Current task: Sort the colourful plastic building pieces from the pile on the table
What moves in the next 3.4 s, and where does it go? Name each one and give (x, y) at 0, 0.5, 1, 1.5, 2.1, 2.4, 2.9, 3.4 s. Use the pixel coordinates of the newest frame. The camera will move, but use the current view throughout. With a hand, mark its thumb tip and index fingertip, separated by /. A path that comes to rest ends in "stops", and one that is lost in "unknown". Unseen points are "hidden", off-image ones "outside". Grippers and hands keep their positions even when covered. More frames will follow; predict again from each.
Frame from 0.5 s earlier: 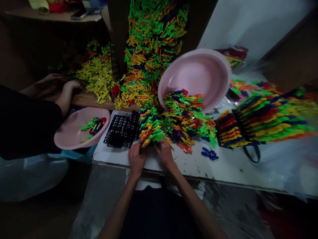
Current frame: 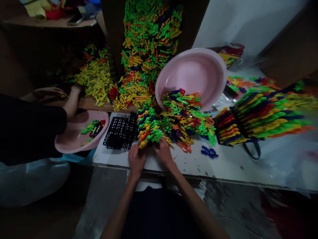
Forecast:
bunch of yellow plastic clips: (143, 141) (142, 142) (139, 142) (139, 141) (137, 141) (138, 141) (137, 140) (140, 133)
green plastic clip: (157, 137) (160, 141) (160, 144) (158, 143) (158, 143) (155, 141) (154, 142) (151, 143)
left hand: (143, 148)/(143, 147) (144, 147)/(143, 146) (142, 146)/(141, 144) (140, 146)/(140, 144) (139, 147)/(141, 144) (139, 146)/(141, 146) (138, 146)/(139, 143) (145, 151)/(151, 143)

